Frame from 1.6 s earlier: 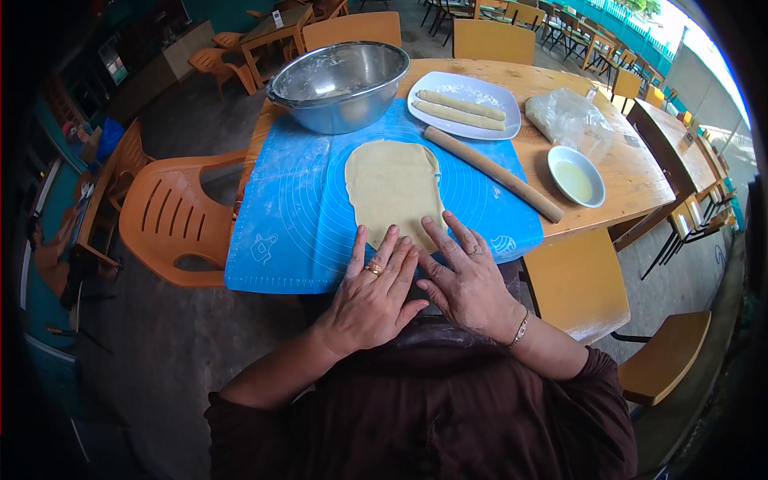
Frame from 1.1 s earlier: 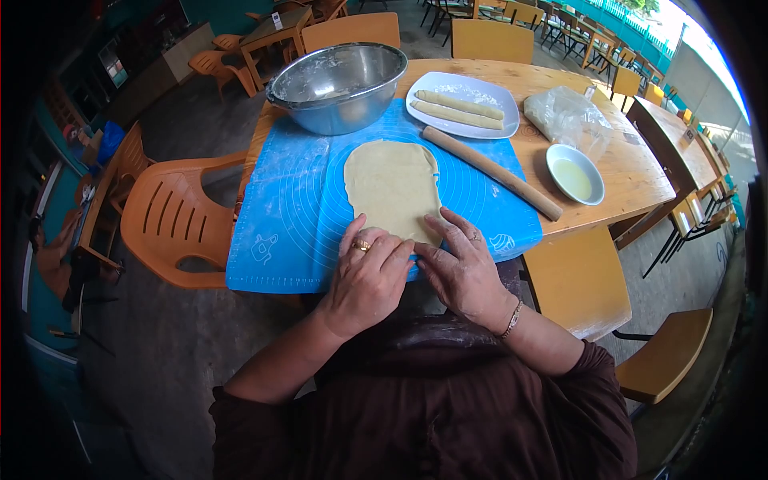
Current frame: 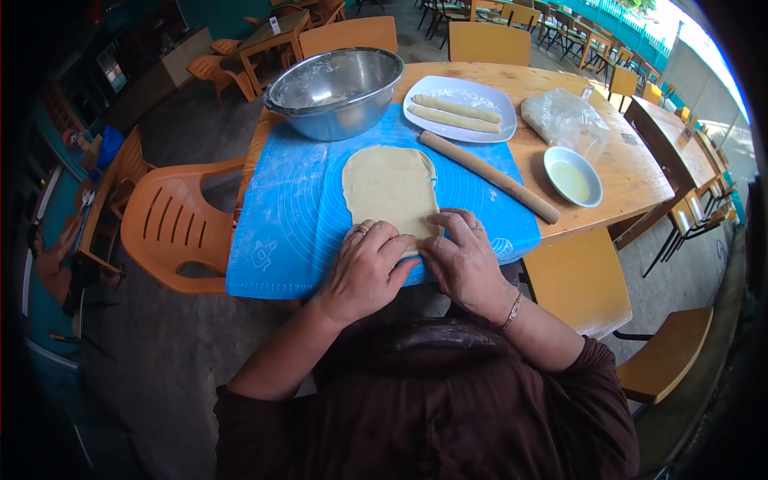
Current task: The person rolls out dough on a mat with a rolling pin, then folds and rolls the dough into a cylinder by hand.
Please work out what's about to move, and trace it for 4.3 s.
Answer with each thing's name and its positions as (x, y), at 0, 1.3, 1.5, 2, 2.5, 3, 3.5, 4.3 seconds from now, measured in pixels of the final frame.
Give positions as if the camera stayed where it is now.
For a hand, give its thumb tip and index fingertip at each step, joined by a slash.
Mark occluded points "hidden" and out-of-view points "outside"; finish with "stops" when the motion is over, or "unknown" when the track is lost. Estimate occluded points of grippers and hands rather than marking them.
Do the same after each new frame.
flattened dough sheet: (391, 196) (391, 193) (391, 193) (391, 193) (391, 186) stops
left hand: (411, 254)/(408, 251) (410, 247)/(409, 241) (402, 248)/(405, 241) (424, 278)/(405, 233) (431, 260)/(394, 206) (439, 271)/(401, 211) (437, 275)/(399, 216) (389, 223)/(382, 209)
right hand: (427, 256)/(430, 245) (423, 249)/(428, 236) (423, 256)/(422, 239) (421, 264)/(418, 232) (419, 249)/(419, 217) (416, 244)/(418, 214) (417, 249)/(416, 216) (415, 217)/(415, 210)

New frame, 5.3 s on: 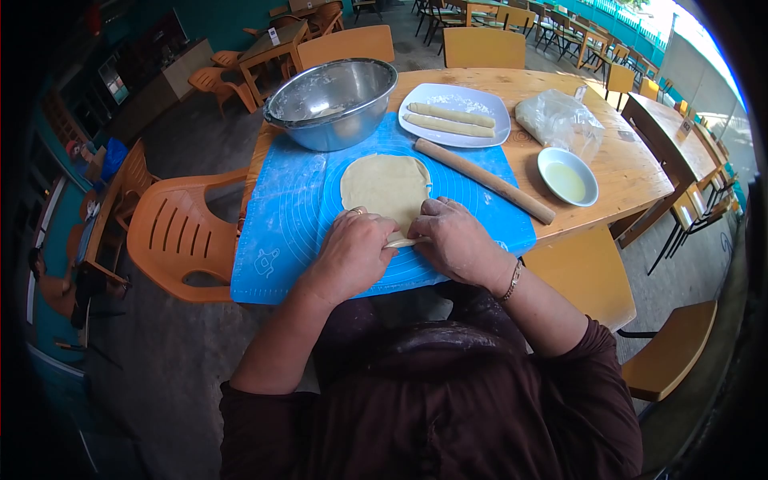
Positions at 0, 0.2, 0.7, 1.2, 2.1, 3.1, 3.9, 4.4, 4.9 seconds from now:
flattened dough sheet: (386, 194) (387, 196) (385, 196) (385, 196) (385, 194) (384, 191) (386, 181) stops
left hand: (390, 250)/(393, 233) (392, 251)/(390, 241) (394, 247)/(385, 245) (393, 247)/(386, 246) (397, 251)/(397, 236) (418, 266)/(394, 220) (418, 236)/(386, 198) (414, 235)/(382, 196) (392, 220)/(388, 196)
right hand: (422, 244)/(417, 233) (421, 246)/(415, 239) (415, 247)/(415, 236) (410, 251)/(409, 241) (414, 256)/(410, 239) (418, 254)/(408, 218) (409, 227)/(405, 200) (414, 223)/(410, 194) (413, 218)/(403, 193)

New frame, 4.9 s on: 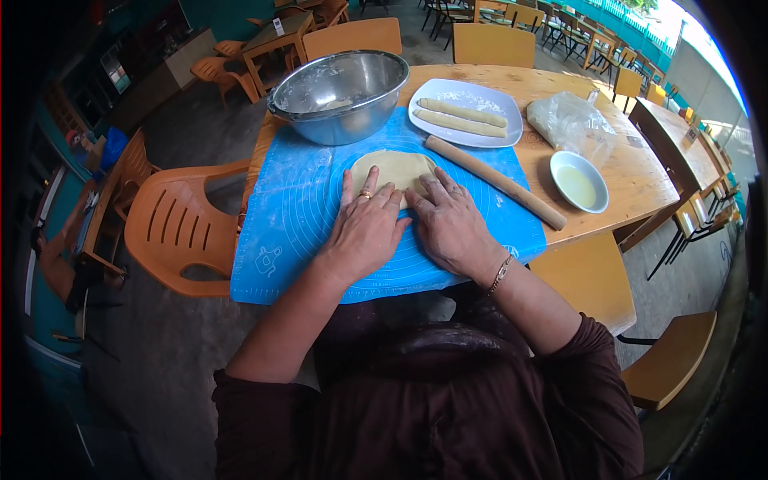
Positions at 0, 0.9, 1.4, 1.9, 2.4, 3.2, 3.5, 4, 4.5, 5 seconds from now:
left hand: (401, 220)/(397, 195) (392, 225)/(393, 210) (395, 233)/(395, 221) (402, 238)/(397, 229) (403, 232)/(398, 225) (401, 221)/(396, 218) (401, 222)/(399, 215) (399, 222)/(398, 213) (398, 223)/(394, 213) (392, 226)/(385, 211)
right hand: (423, 219)/(412, 192) (420, 216)/(417, 208) (427, 232)/(420, 219) (426, 236)/(425, 222) (422, 236)/(428, 219) (425, 232)/(413, 215) (423, 223)/(413, 204) (420, 218)/(412, 203) (413, 213)/(410, 207) (414, 216)/(409, 203)

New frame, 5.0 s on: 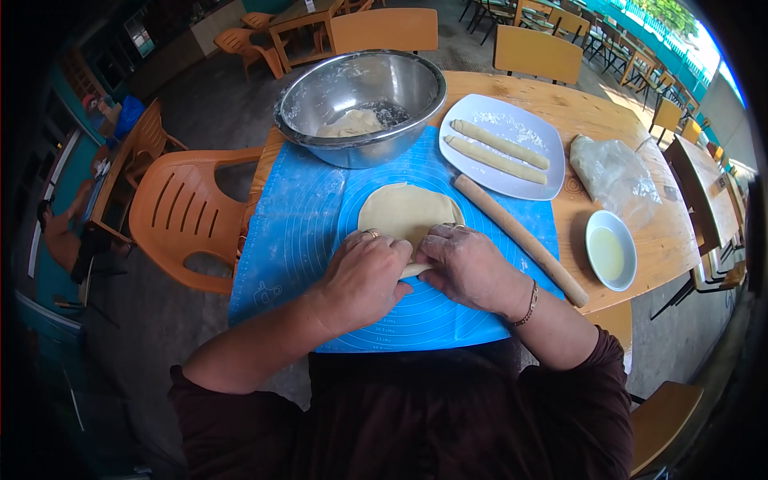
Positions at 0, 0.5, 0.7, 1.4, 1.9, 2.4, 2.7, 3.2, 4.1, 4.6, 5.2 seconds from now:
left hand: (403, 281)/(397, 267) (407, 287)/(404, 268) (403, 286)/(396, 265) (398, 277)/(396, 258) (393, 274)/(391, 260) (390, 271)/(388, 255) (396, 269)/(394, 252) (395, 263)/(394, 248) (392, 260)/(393, 248) (405, 260)/(411, 243) (406, 258)/(413, 236)
right hand: (428, 275)/(425, 261) (432, 279)/(436, 260) (433, 276)/(439, 261) (440, 274)/(447, 254) (443, 272)/(448, 255) (445, 268)/(445, 245) (441, 270)/(447, 246) (446, 264)/(451, 247) (440, 259)/(437, 242) (442, 263)/(437, 242) (434, 262)/(427, 245)

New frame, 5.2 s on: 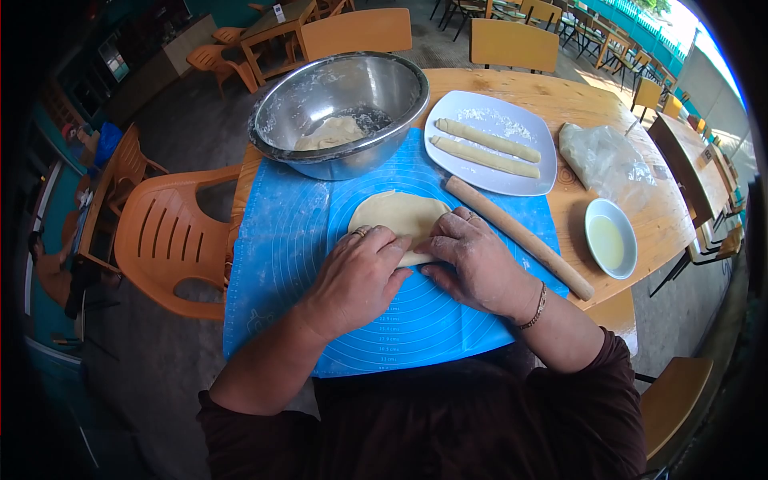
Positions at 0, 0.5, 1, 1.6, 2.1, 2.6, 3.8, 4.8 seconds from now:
left hand: (403, 271)/(407, 247) (407, 275)/(414, 257) (413, 280)/(415, 262) (412, 277)/(416, 264) (413, 278)/(422, 263) (412, 276)/(413, 260) (407, 271)/(410, 256) (372, 282)/(373, 263)

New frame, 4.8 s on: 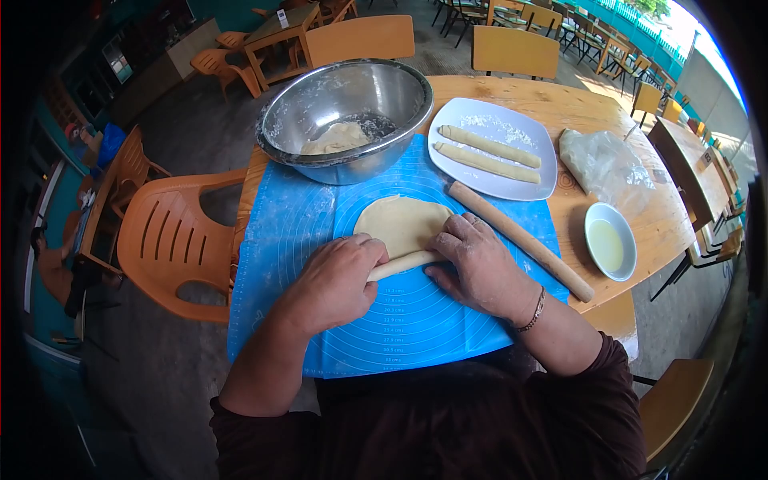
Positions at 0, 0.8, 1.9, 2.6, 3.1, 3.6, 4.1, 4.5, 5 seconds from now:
left hand: (376, 284)/(377, 266) (398, 272)/(398, 257) (404, 264)/(408, 246) (406, 260)/(411, 241) (410, 258)/(410, 240) (410, 257)/(413, 241) (409, 254)/(411, 242) (415, 255)/(418, 230) (407, 249)/(408, 236)
right hand: (435, 270)/(436, 252) (437, 261)/(436, 244) (438, 256)/(432, 244) (435, 257)/(429, 244) (432, 255)/(431, 245) (430, 254)/(432, 244) (430, 254)/(431, 239) (437, 245)/(433, 234) (435, 245)/(433, 234)

